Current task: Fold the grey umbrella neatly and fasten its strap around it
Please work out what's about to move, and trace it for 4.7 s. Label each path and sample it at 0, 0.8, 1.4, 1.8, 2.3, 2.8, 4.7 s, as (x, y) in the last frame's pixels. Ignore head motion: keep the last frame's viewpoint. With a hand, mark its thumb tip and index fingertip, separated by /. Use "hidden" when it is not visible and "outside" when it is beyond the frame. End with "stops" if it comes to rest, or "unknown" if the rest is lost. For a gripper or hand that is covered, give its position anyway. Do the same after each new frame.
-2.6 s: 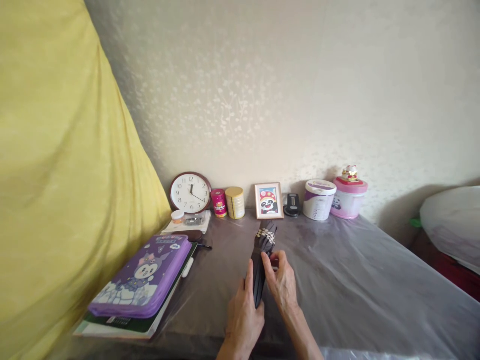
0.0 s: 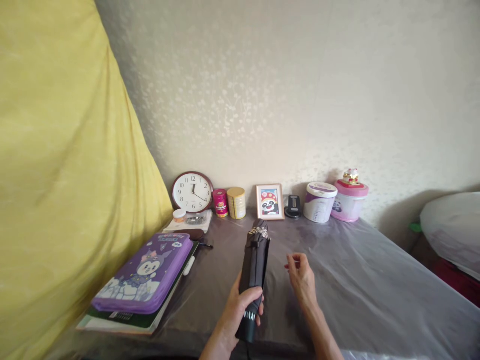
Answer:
dark grey folding umbrella: (253, 277) (259, 283) (266, 277) (269, 275) (275, 270) (276, 272) (282, 274)
left hand: (262, 288)/(260, 277) (260, 289)/(267, 284) (254, 276)/(258, 280) (247, 274)/(247, 272) (256, 301)/(261, 268) (261, 298)/(261, 266) (269, 280)/(263, 278)
right hand: (287, 253)/(290, 260) (272, 258)/(267, 266) (279, 255)/(273, 257) (277, 254)/(272, 258) (276, 253)/(276, 253) (279, 251)/(283, 254) unknown

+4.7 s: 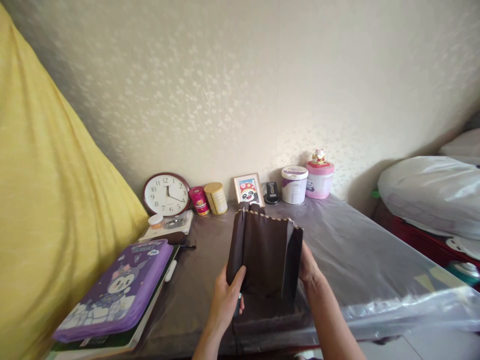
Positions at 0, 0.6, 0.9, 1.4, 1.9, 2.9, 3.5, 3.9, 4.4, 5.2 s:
dark grey folding umbrella: (259, 258) (246, 265) (247, 267) (252, 277) (249, 278) (243, 280) stops
left hand: (246, 266)/(243, 266) (233, 277)/(225, 267) (238, 283)/(229, 271) (248, 301)/(235, 275) (236, 288)/(228, 273) (214, 267)/(226, 263) (210, 268)/(220, 262) (215, 280)/(218, 274) (214, 273)/(217, 270) (212, 271)/(216, 267)

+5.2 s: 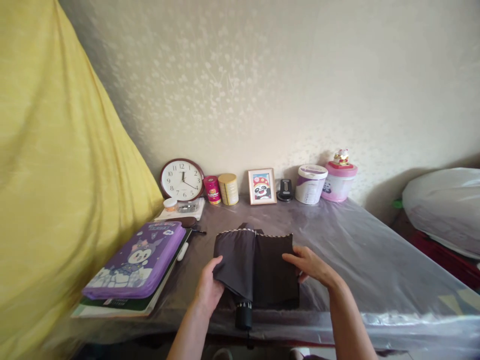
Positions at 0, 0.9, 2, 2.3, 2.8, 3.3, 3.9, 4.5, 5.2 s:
left hand: (223, 258)/(228, 255) (221, 258)/(225, 258) (227, 266)/(227, 256) (228, 265)/(227, 258) (228, 266)/(227, 259) (228, 265)/(227, 258) (228, 264)/(227, 254) (227, 263)/(226, 259) (226, 273)/(224, 266)
right hand: (281, 256)/(287, 263) (239, 245)/(234, 248) (295, 241)/(294, 240) (296, 246)/(294, 249) (286, 248)/(288, 250) (280, 259)/(284, 265) (247, 242)/(246, 249) (233, 265)/(224, 261) (293, 242)/(289, 243)

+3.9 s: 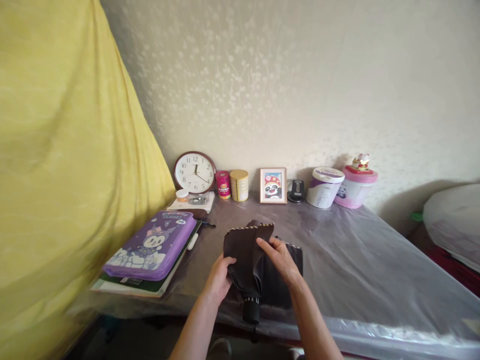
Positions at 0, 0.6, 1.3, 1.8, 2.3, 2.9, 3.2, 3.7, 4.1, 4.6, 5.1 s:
left hand: (237, 259)/(237, 249) (237, 258)/(236, 253) (235, 267)/(233, 260) (237, 267)/(234, 261) (236, 267)/(233, 261) (236, 266)/(235, 259) (237, 265)/(236, 259) (239, 254)/(238, 251) (240, 265)/(240, 255) stops
right hand: (259, 239)/(257, 246) (243, 260)/(234, 256) (304, 245)/(299, 245) (300, 248)/(296, 249) (288, 257)/(293, 264) (267, 244)/(265, 251) (255, 242)/(251, 248) (241, 262)/(233, 252) (265, 246)/(260, 242) (297, 250)/(293, 255) (294, 249)/(293, 247)

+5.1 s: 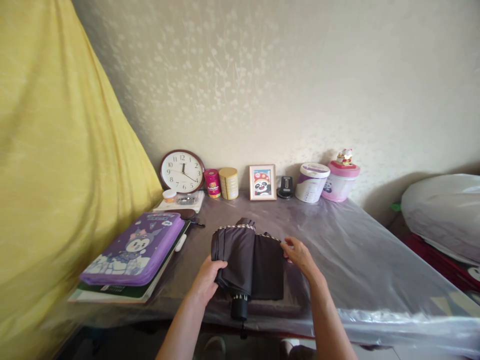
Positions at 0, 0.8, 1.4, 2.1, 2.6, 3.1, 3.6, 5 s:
left hand: (228, 263)/(227, 256) (228, 263)/(227, 255) (228, 263)/(229, 250) (233, 259)/(232, 248) (233, 265)/(231, 249) (232, 264)/(231, 252) (232, 264)/(231, 249) (234, 265)/(233, 248)
right hand: (283, 244)/(282, 242) (270, 250)/(274, 257) (246, 238)/(247, 246) (236, 264)/(224, 260) (280, 242)/(275, 243) (275, 246)/(272, 244) (264, 251)/(266, 250) (246, 250)/(240, 246)

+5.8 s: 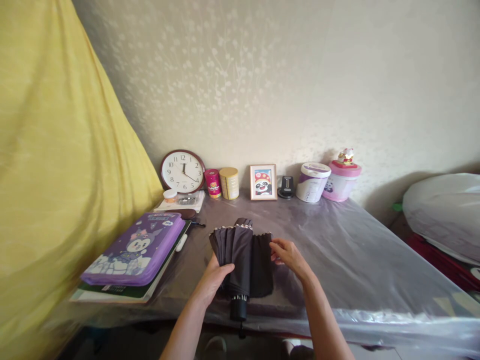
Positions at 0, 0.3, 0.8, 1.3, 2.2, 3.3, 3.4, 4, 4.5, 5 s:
right hand: (270, 244)/(268, 245) (261, 254)/(265, 257) (245, 247)/(247, 252) (241, 254)/(231, 251) (270, 252)/(270, 260) (253, 252)/(262, 257) (247, 251)/(254, 256) (245, 253)/(235, 250) (269, 250)/(263, 247) (265, 251)/(260, 245)

